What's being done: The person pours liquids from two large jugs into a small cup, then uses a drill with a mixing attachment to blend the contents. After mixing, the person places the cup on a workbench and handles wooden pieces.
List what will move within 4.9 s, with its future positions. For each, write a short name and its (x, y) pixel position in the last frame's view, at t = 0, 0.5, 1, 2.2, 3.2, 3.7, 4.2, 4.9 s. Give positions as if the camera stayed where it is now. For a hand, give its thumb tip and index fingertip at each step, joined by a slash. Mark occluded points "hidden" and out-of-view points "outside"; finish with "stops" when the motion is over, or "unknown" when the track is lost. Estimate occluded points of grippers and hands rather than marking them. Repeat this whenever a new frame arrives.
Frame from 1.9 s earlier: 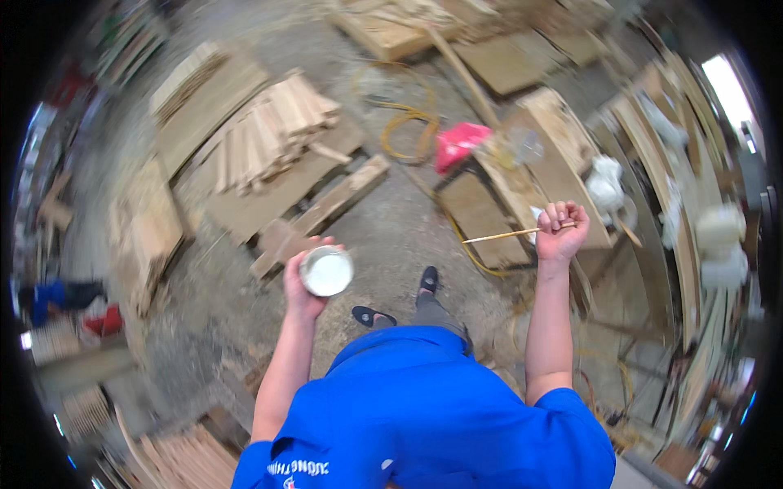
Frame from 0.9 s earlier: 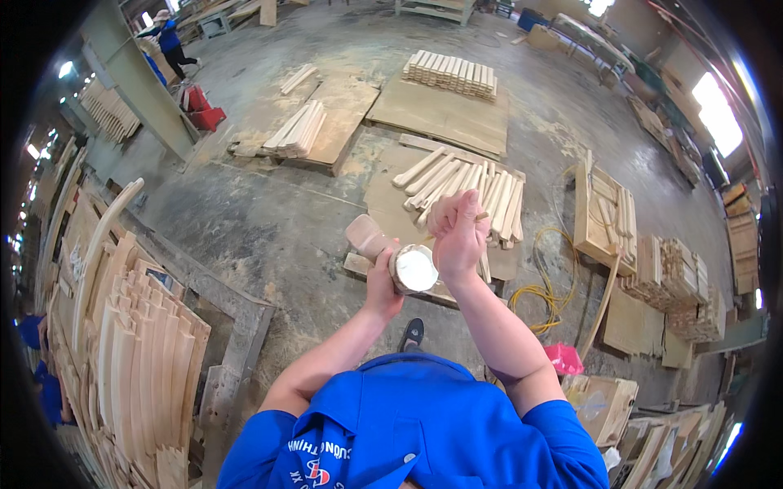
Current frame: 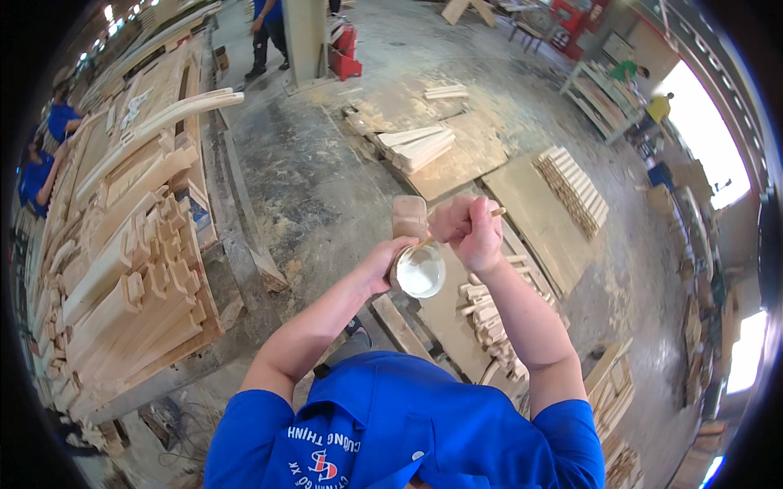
small cup of white glue: (418, 270) (371, 162) (357, 88) (266, 35) (198, 51) (161, 64) (145, 84) (138, 99)
thin wooden stick: (431, 240) (397, 122) hidden (270, 9) (209, 24) (175, 44) (146, 65) (147, 85)
left hand: (412, 238)/(424, 243) (351, 148)/(361, 143) (337, 91)/(340, 88) (252, 42)/(256, 41) (181, 68)/(183, 69) (147, 81)/(148, 81) (134, 102)/(137, 100) (126, 118)/(130, 117)
right hand: (482, 199)/(463, 233) (430, 91)/(424, 122) (386, 29)/(385, 49) outside/(283, 1) (215, 9)/(215, 15) (170, 37)/(170, 37) (149, 50)/(150, 48) (155, 73)/(156, 73)

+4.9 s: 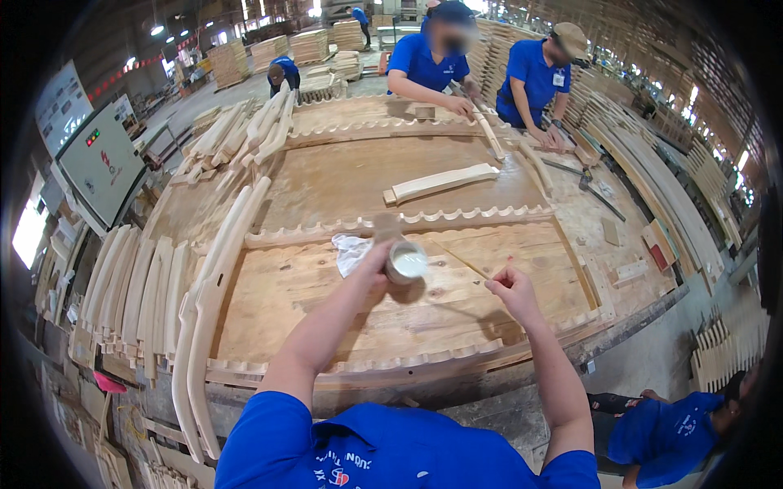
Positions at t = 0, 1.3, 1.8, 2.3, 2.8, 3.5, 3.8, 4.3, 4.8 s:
small cup of white glue: (406, 262) (395, 247) stops
thin wooden stick: (469, 265) (430, 276) (415, 287) (422, 295) stops
white rag: (352, 252) (352, 252) (352, 252) (326, 271) (340, 259) stops
long curved wooden leg: (210, 300) (210, 300) (210, 300) (210, 300) (210, 300) (210, 300) (204, 299) (199, 312) (217, 313)
left hand: (393, 235)/(405, 241) (244, 234)/(252, 251) (245, 273)/(247, 292) (328, 271)/(324, 259) (304, 208)/(300, 205) (181, 360)/(177, 352) (212, 390)/(190, 362) (209, 383)/(191, 358) (256, 420)/(233, 411)
right hand: (488, 281)/(493, 282) (444, 292)/(448, 291) (418, 315)/(421, 315) (393, 333)/(396, 332) (389, 340)/(392, 337) (391, 331)/(401, 335) (396, 321)/(407, 326) (398, 317)/(409, 320) (435, 296)/(441, 296)

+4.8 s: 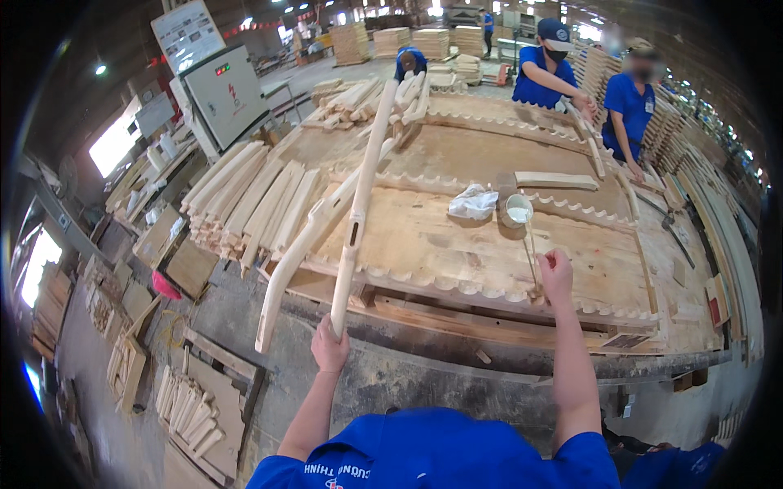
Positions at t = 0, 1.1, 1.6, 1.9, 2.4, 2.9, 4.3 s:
long curved wooden leg: (358, 218) (440, 209) (452, 231) (398, 257) (398, 257) (424, 233) (428, 218)
long curved wooden leg: (318, 220) (321, 218) (299, 166) (295, 187) (403, 144) (475, 218) (399, 218)
left hand: (344, 329)/(327, 312) (294, 284)/(282, 275) (214, 235)/(206, 218) (176, 182)/(173, 167) (358, 207)/(336, 178) (437, 330)/(425, 295) (274, 247)/(271, 229)
right hand: (540, 256)/(544, 258) (482, 287)/(486, 285) (454, 273)/(462, 267) (449, 240)/(459, 192) (480, 282)/(494, 271) (474, 319)/(475, 321) (278, 211)/(301, 208)

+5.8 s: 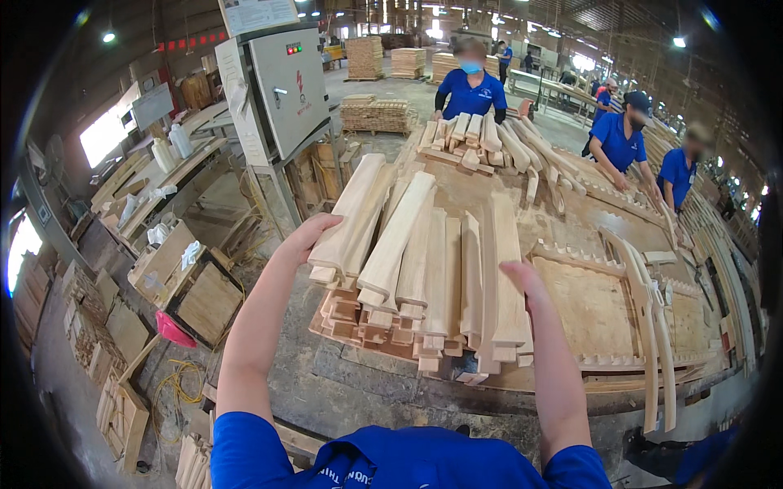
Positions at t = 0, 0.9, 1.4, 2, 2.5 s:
short wooden slat with tenons: (508, 269) (528, 285) stops
short wooden slat with tenons: (471, 275) (472, 275) (454, 271) (456, 274) (502, 284)
left hand: (340, 218)/(344, 221) (336, 221)/(354, 230) (339, 220)/(358, 228) stops
right hand: (499, 265)/(498, 256) (453, 260)/(473, 252) (430, 253)/(440, 250) (446, 281)/(454, 289) (505, 290)/(527, 284)

